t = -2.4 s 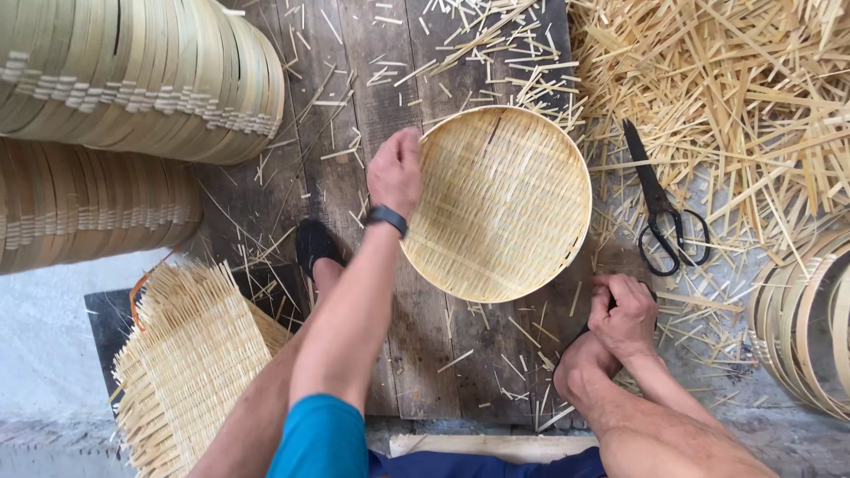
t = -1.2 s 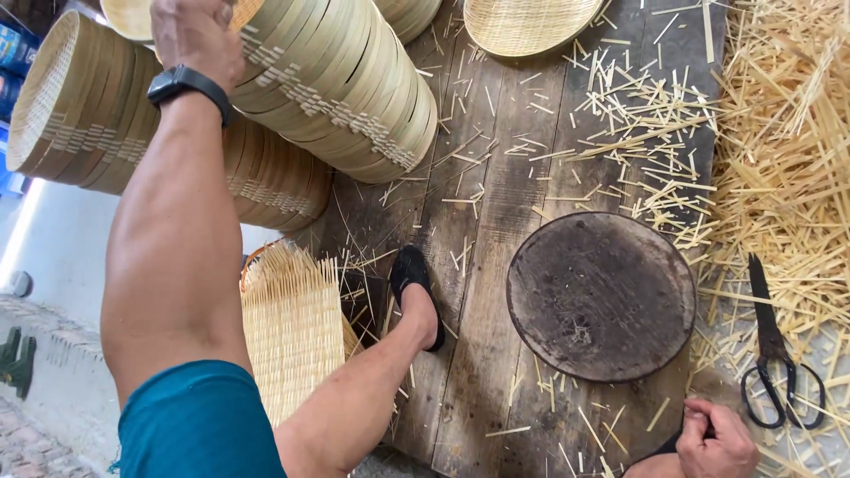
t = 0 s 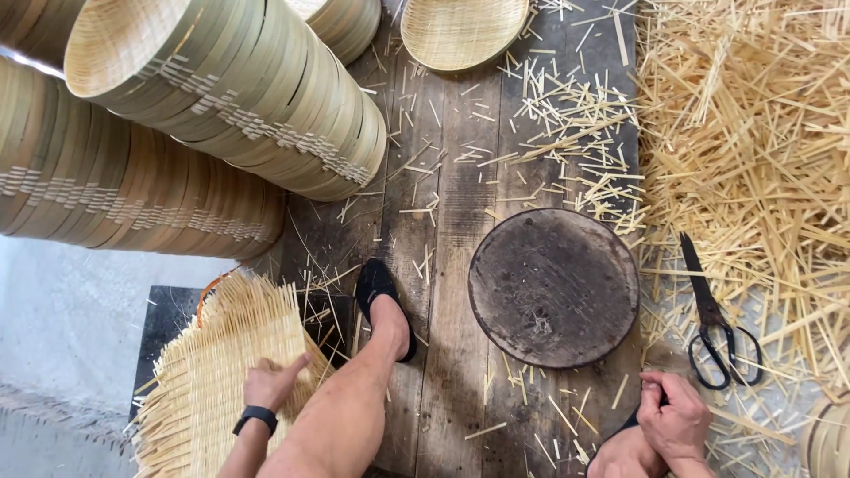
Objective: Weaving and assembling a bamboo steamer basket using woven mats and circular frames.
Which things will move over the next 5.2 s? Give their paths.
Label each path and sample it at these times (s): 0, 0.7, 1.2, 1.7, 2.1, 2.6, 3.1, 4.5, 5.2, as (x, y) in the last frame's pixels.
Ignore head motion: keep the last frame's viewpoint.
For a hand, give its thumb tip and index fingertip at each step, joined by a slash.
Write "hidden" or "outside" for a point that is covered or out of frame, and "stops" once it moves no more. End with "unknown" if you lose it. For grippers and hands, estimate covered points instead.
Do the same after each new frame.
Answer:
woven bamboo mat: (232, 378) (456, 275) (563, 285) (559, 277) (563, 274) (554, 279) (554, 272) (557, 285) (557, 285)
thin bamboo hoop: hidden hidden hidden hidden hidden outside outside outside (636, 400)
left hand: (307, 357)/(278, 375) (452, 337)/(466, 304) (539, 310)/(510, 273) (519, 296)/(479, 263) (560, 348)/(538, 359) (548, 363)/(546, 359) (561, 359)/(559, 368) (616, 298)/(621, 338) (521, 261)/(554, 332)
right hand: (652, 384)/(648, 376) (675, 355)/(664, 344) (643, 302)/(645, 292) (640, 292)/(646, 283) (648, 296)/(651, 287) (779, 337)/(807, 336) outside (662, 330)/(755, 305) (572, 311)/(599, 265)

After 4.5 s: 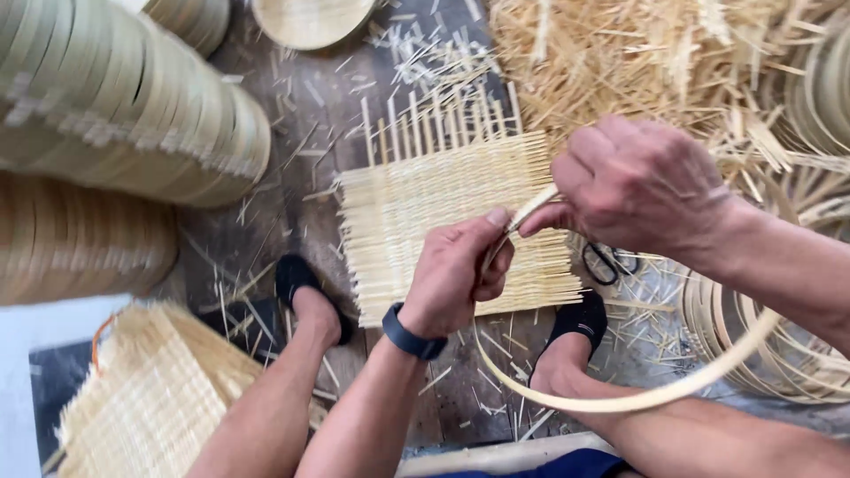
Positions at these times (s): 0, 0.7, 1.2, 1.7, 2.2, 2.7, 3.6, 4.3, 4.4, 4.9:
thin bamboo hoop: (631, 279) (526, 274) (469, 223) (448, 180) (454, 179) (466, 210) stops
left hand: (490, 201)/(506, 238) (410, 200)/(457, 259) (331, 180)/(373, 183) (341, 183)/(349, 201) (340, 199)/(366, 199) (389, 224)/(379, 215) (391, 225)/(383, 223) stops
right hand: (532, 217)/(594, 174) (467, 233)/(482, 187) (585, 110)/(566, 104) (576, 122)/(549, 117) (574, 140)/(563, 123) (548, 202)/(548, 177) (549, 202)/(555, 195) stops

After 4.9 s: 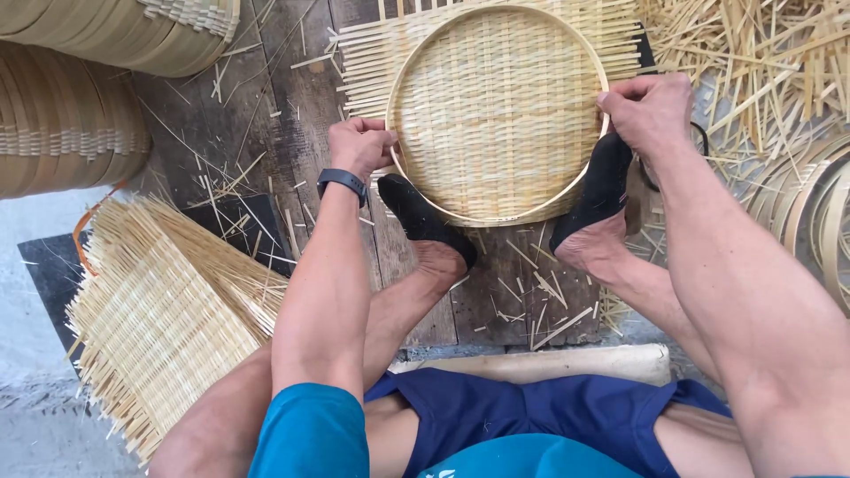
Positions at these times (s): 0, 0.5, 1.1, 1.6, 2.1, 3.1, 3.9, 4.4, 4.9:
woven bamboo mat: (497, 114) (497, 114) (498, 111) (494, 112) (489, 121) (476, 148) (461, 114) (482, 118) (504, 126)
thin bamboo hoop: (498, 114) (496, 119) (501, 116) (493, 115) (489, 124) (476, 149) (461, 114) (482, 118) (508, 129)
left hand: (391, 135)/(388, 130) (398, 135)/(392, 128) outside (463, 14)/(466, 5) (463, 3)/(461, 12) (403, 58)/(398, 95) (335, 121)/(346, 135) (374, 90)/(392, 110) (374, 102)/(407, 99)
right hand: (602, 97)/(608, 96) (590, 106)/(613, 85) (479, 213)/(465, 156) (458, 138)/(468, 114) (487, 10)/(486, 13) (536, 33)/(537, 74) (748, 18)/(762, 21) (567, 106)/(589, 111) (640, 75)/(603, 80)

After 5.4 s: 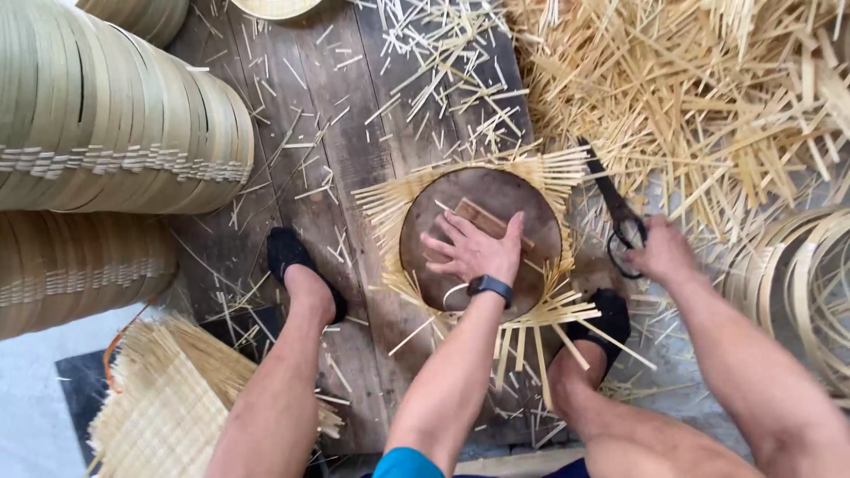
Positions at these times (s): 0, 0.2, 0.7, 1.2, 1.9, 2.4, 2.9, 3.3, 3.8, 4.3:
woven bamboo mat: (481, 239) (474, 241) (480, 249) (486, 245) (488, 251) (485, 256) (482, 255) (485, 255) (481, 257) (476, 260)
thin bamboo hoop: (481, 240) (474, 242) (480, 249) (486, 245) (489, 251) (487, 257) (484, 256) (488, 257) (482, 259) (478, 261)
dark round wooden mold: (481, 240) (474, 240) (480, 245) (488, 243) (491, 250) (488, 255) (486, 253) (489, 256) (484, 258) (479, 260)
large black scissors: (622, 215) (638, 222) (655, 248) (590, 221) (597, 204) (586, 208) (588, 208) (595, 212) (588, 208) (583, 209)
left hand: (517, 217)/(444, 215) (511, 247)/(449, 198) (510, 264)/(452, 198) (520, 259)/(460, 199) (514, 278)/(480, 198) (496, 295)/(503, 210) (532, 248)/(436, 226) (515, 274)/(448, 222) (496, 289)/(458, 217) (493, 296)/(469, 214)
right hand: (625, 254)/(652, 225) (639, 257)/(654, 245) (642, 271)/(676, 273) (599, 244)/(626, 236) (604, 222)/(647, 210) (603, 227)/(631, 202) (603, 231)/(636, 201) (623, 224)/(644, 234) (623, 224)/(637, 228) (607, 237)/(623, 211)

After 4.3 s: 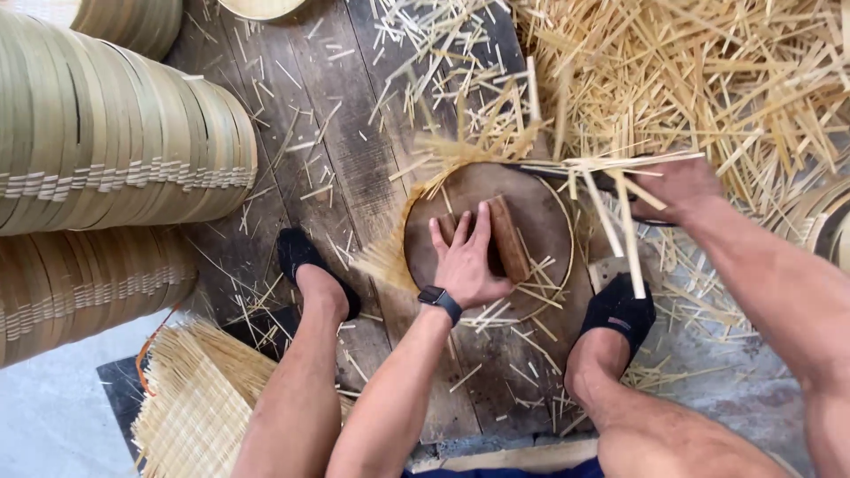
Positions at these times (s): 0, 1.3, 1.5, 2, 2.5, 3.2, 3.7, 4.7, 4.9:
large black scissors: (600, 179) (573, 169) (590, 166) (574, 169) (578, 170) (571, 166) (572, 166) (600, 170) (584, 181)
left hand: (504, 279)/(474, 196) (512, 282)/(509, 208) (491, 282)/(508, 221) (536, 236)/(435, 217) (535, 256)/(445, 203) (520, 286)/(471, 198) (503, 301)/(493, 202) (458, 312)/(527, 232) (453, 307)/(534, 245)
right hand: (628, 207)/(645, 178) (590, 181)/(607, 158) (620, 174)/(630, 171) (602, 201)/(610, 163) (609, 201)/(620, 164) (606, 158)/(631, 161) (617, 187)/(633, 175) (635, 207)/(671, 175) (610, 212)/(642, 197)

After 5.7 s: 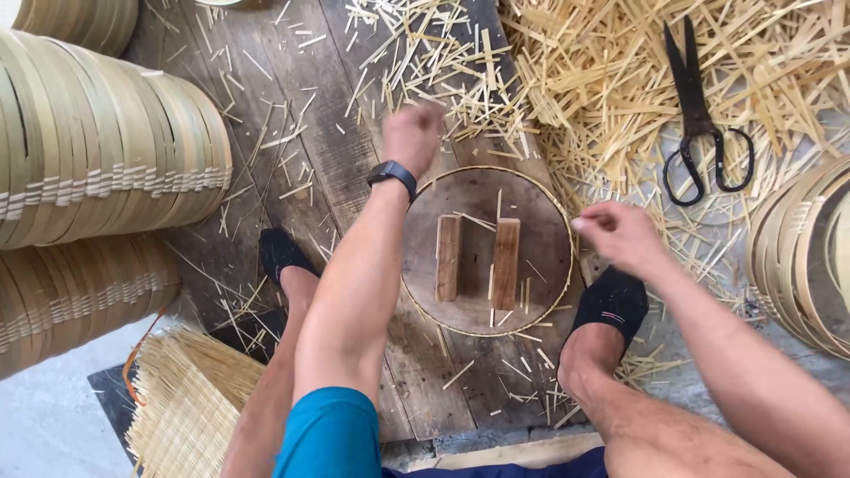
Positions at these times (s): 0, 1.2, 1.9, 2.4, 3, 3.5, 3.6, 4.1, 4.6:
woven bamboo mat: (486, 251) (491, 250) (494, 236) (493, 215) (481, 223) (516, 202) (521, 204) (485, 208) (349, 219)
thin bamboo hoop: (486, 251) (491, 250) (494, 236) (493, 215) (481, 223) (519, 202) (523, 205) (481, 203) (349, 219)
dark round wooden mold: (486, 251) (491, 250) (494, 236) (493, 215) (481, 223) (529, 230) (531, 230) (527, 247) (504, 221)
left hand: (438, 115)/(440, 109) (409, 231)/(407, 226) (422, 284)/(437, 286) (448, 289)/(458, 287) (433, 283)/(420, 261) (494, 257)/(464, 209) (496, 255)/(464, 209) (452, 227)/(437, 187) (204, 212)/(248, 208)
right hand: (578, 223)/(586, 214) (566, 242)/(580, 231) (581, 247)/(576, 244) (579, 243)/(572, 245) (563, 243)/(574, 217) (519, 232)/(502, 213) (520, 233)/(500, 212) (566, 255)/(544, 225) (544, 256)/(527, 241)

